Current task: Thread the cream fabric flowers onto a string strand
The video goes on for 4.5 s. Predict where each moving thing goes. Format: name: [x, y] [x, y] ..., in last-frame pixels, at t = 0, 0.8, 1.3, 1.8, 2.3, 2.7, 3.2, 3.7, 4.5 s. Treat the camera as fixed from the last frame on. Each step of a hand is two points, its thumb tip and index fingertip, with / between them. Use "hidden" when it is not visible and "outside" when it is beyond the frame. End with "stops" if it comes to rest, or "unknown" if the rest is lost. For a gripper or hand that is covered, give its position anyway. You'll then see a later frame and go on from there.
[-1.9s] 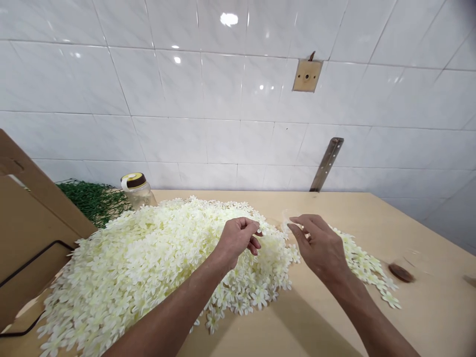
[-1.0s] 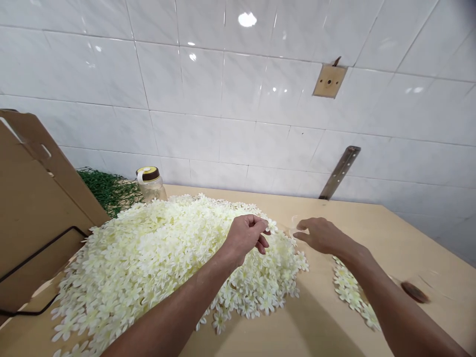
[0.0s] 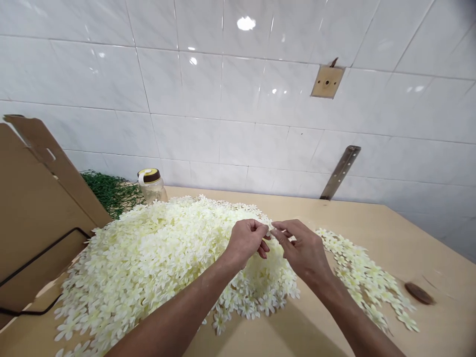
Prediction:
cream fabric flower: [269, 233] [277, 243] [265, 232] [274, 239] [278, 241] [270, 233] [273, 238] [280, 242] [270, 229]
thin clear string: [274, 228] [297, 223] [299, 222] [298, 224] [300, 221] stops
left hand: [268, 230]/[268, 236] [279, 236]/[276, 244] [266, 229]/[262, 233] [275, 237]/[274, 243] [279, 236]/[277, 244] [269, 231]/[268, 238] [274, 234]/[274, 243] [280, 238]/[276, 242] [268, 228]/[267, 229]
right hand: [276, 230]/[272, 228] [283, 233]/[280, 242] [281, 237]/[277, 232] [277, 240]/[275, 240] [283, 234]/[280, 242] [286, 233]/[284, 230] [277, 240]/[277, 239] [285, 236]/[282, 240] [287, 233]/[284, 239]

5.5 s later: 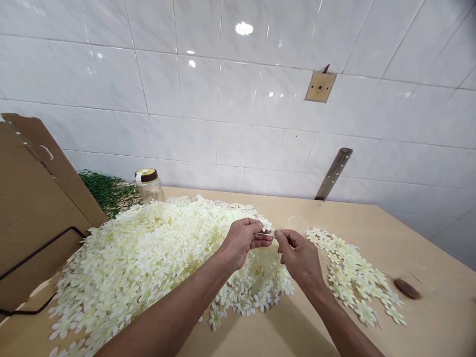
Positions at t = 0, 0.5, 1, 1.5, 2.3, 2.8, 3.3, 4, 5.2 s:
thin clear string: [293, 220] [294, 219] [293, 219] [294, 219] [292, 220] [292, 219] [293, 220] [293, 220] [277, 230]
right hand: [277, 232]/[275, 240] [280, 230]/[278, 238] [274, 235]/[275, 231] [276, 238]/[279, 245] [274, 235]/[274, 252] [272, 236]/[274, 250] [275, 234]/[276, 248] [277, 233]/[277, 248] [281, 231]/[278, 237]

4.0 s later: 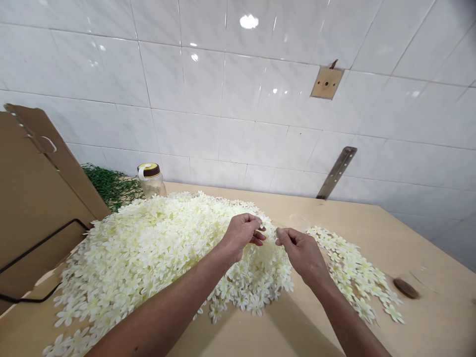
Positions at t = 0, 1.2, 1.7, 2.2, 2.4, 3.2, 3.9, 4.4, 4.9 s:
cream fabric flower: [266, 226] [269, 227] [273, 233] [276, 235] [277, 234] [271, 234] [273, 232] [276, 236] [278, 237]
thin clear string: [295, 217] [279, 227] [296, 217] stops
left hand: [265, 222]/[261, 225] [266, 225]/[265, 229] [273, 231]/[271, 236] [276, 231]/[273, 237] [276, 232]/[274, 237] [276, 232]/[275, 240] [278, 227]/[273, 239] [278, 229]/[276, 239] [283, 237]/[276, 239]
right hand: [278, 230]/[278, 245] [283, 228]/[280, 235] [279, 232]/[278, 240] [281, 229]/[282, 245] [281, 228]/[282, 244] [275, 234]/[271, 232] [278, 232]/[276, 238] stops

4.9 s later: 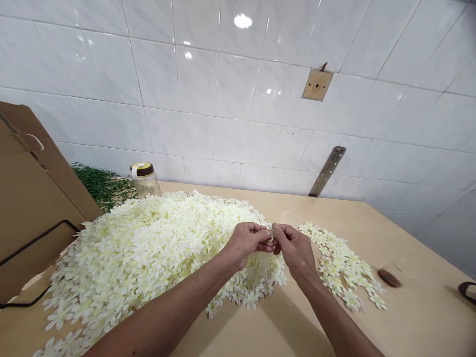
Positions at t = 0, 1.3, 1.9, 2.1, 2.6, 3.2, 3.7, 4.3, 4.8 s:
left hand: [276, 233]/[270, 235] [271, 234]/[271, 234] [276, 233]/[272, 235] [275, 236]/[270, 237] [264, 226]/[259, 226] [273, 233]/[270, 234] [276, 232]/[270, 239] [269, 232]/[269, 236] [272, 231]/[271, 234]

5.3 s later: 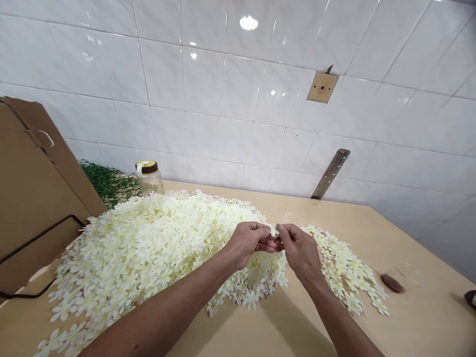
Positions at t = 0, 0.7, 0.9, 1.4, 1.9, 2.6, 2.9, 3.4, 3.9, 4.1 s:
cream fabric flower: [274, 232] [266, 227] [265, 225] [266, 229] [268, 233] [270, 235] [271, 231] [266, 227] [268, 230] [272, 234]
left hand: [273, 232]/[272, 235] [264, 225]/[263, 229] [263, 223]/[261, 227] [270, 231]/[267, 235] [272, 229]/[268, 236] [273, 227]/[269, 236] [269, 226]/[268, 235] [265, 221]/[262, 232] [269, 221]/[265, 230] [275, 228]/[269, 238]

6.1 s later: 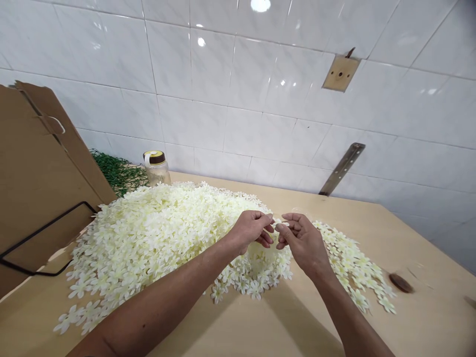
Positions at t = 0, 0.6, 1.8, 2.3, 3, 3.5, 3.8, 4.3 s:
thin clear string: [283, 218] [283, 218] [297, 212] [280, 222] [298, 211] stops
left hand: [276, 216]/[273, 227] [276, 219]/[273, 225] [279, 227]/[276, 220] [265, 214]/[266, 211] [277, 220]/[274, 220] [276, 221]/[274, 222] [276, 219]/[276, 224] [280, 219]/[278, 227]
right hand: [280, 225]/[282, 220] [282, 223]/[279, 227] [286, 219]/[282, 230] [284, 221]/[282, 233] [280, 222]/[277, 227] [282, 222]/[280, 233] [287, 219]/[286, 235] [284, 220]/[284, 239]

